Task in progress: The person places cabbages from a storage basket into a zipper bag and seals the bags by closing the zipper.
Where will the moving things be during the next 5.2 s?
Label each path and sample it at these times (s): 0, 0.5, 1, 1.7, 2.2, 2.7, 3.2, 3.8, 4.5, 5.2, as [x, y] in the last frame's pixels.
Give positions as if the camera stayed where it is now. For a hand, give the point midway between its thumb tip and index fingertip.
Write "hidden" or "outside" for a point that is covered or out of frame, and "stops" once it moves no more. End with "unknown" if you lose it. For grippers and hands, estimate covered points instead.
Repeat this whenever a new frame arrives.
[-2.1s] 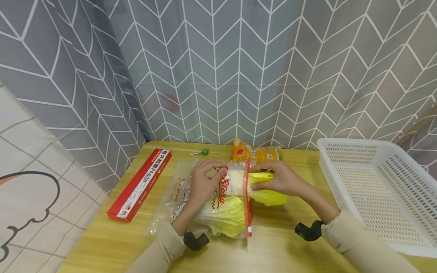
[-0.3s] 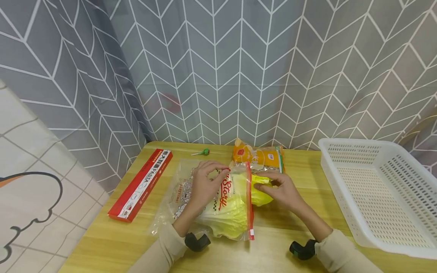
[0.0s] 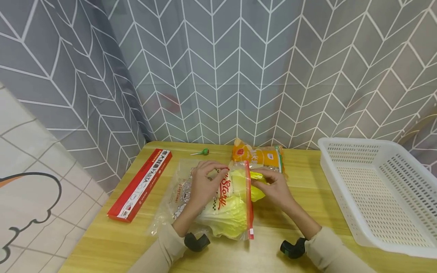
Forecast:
clear Toy Story zipper bag: [204, 201] [204, 200] [203, 199] [203, 200] [202, 199] [201, 198] [212, 195] [239, 203] [245, 204] [250, 210]
yellow-green napa cabbage: [233, 188] [224, 187] [220, 187] [224, 186] [224, 186] [222, 185] [219, 177] [229, 178] [233, 176] [235, 183]
yellow-green napa cabbage: [221, 216] [221, 216] [221, 216] [221, 216] [221, 216] [218, 210] [229, 203] [253, 193] [257, 196] [263, 201]
left hand: [226, 169] [225, 167] [225, 167] [224, 168] [223, 167] [220, 165] [216, 162] [223, 166] [214, 163] [212, 164]
right hand: [248, 177] [242, 177] [237, 178] [261, 187] [254, 214] [243, 228] [256, 199] [272, 168] [275, 162] [276, 167]

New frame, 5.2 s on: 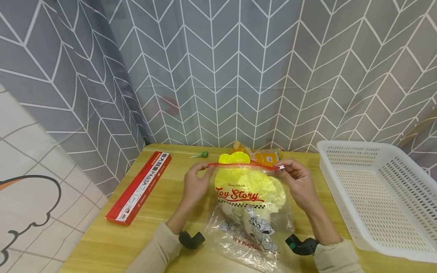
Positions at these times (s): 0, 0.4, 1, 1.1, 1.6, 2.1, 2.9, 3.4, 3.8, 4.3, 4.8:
clear Toy Story zipper bag: [249, 212] [251, 208] [254, 199] [253, 197] [250, 186] [248, 185] [246, 179] [245, 193] stops
yellow-green napa cabbage: [234, 186] [236, 183] [238, 173] [238, 171] [236, 161] [235, 163] [231, 172] [229, 188] stops
yellow-green napa cabbage: [262, 204] [265, 200] [267, 188] [266, 186] [267, 178] [265, 178] [264, 184] [260, 200] stops
left hand: [211, 167] [211, 165] [207, 157] [206, 156] [203, 147] [200, 143] [196, 138] [198, 145] [196, 146] [194, 148] [199, 140]
right hand: [274, 169] [282, 164] [290, 157] [289, 156] [292, 148] [291, 145] [295, 141] [287, 150] stops

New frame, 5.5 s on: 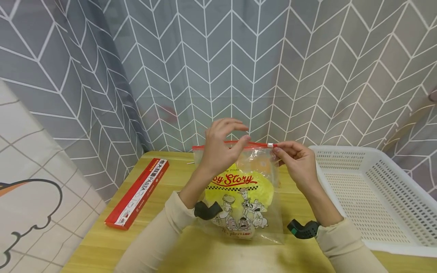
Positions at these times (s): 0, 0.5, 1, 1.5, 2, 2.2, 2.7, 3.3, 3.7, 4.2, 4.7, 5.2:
clear Toy Story zipper bag: [238, 193] [239, 194] [239, 193] [240, 193] [241, 193] [241, 193] [245, 192] [249, 190] stops
yellow-green napa cabbage: [222, 193] [223, 194] [223, 194] [224, 193] [224, 193] [226, 192] [229, 192] [234, 190] stops
yellow-green napa cabbage: [252, 201] [252, 201] [253, 200] [252, 201] [253, 202] [254, 202] [259, 200] [264, 198] stops
left hand: [248, 134] [266, 141] [269, 146] [269, 148] [269, 150] [267, 149] [264, 148] [261, 149] [261, 150] [263, 150] [261, 151] [256, 151]
right hand: [273, 149] [274, 149] [273, 149] [272, 150] [274, 151] [276, 150] [281, 149] [287, 147] [283, 145] [284, 147] stops

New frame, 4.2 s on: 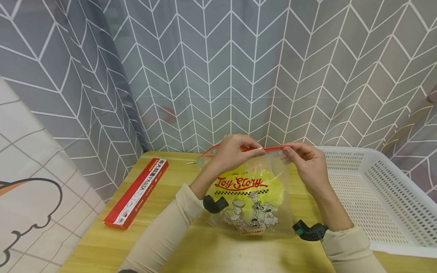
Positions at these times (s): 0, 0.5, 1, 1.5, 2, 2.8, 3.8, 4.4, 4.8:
clear Toy Story zipper bag: [247, 192] [247, 192] [247, 192] [248, 192] [248, 191] [249, 191] [250, 187] [242, 204] [240, 217]
yellow-green napa cabbage: [232, 192] [232, 192] [232, 191] [232, 190] [231, 190] [233, 190] [233, 186] [222, 203] [225, 212]
yellow-green napa cabbage: [262, 199] [262, 199] [262, 199] [262, 198] [262, 198] [264, 197] [264, 192] [257, 214] [253, 219]
left hand: [262, 152] [260, 152] [255, 152] [249, 152] [238, 152] [221, 151] [204, 149] [196, 157] [207, 173]
right hand: [283, 148] [284, 149] [285, 149] [287, 149] [288, 150] [293, 150] [298, 150] [288, 158] [272, 176]

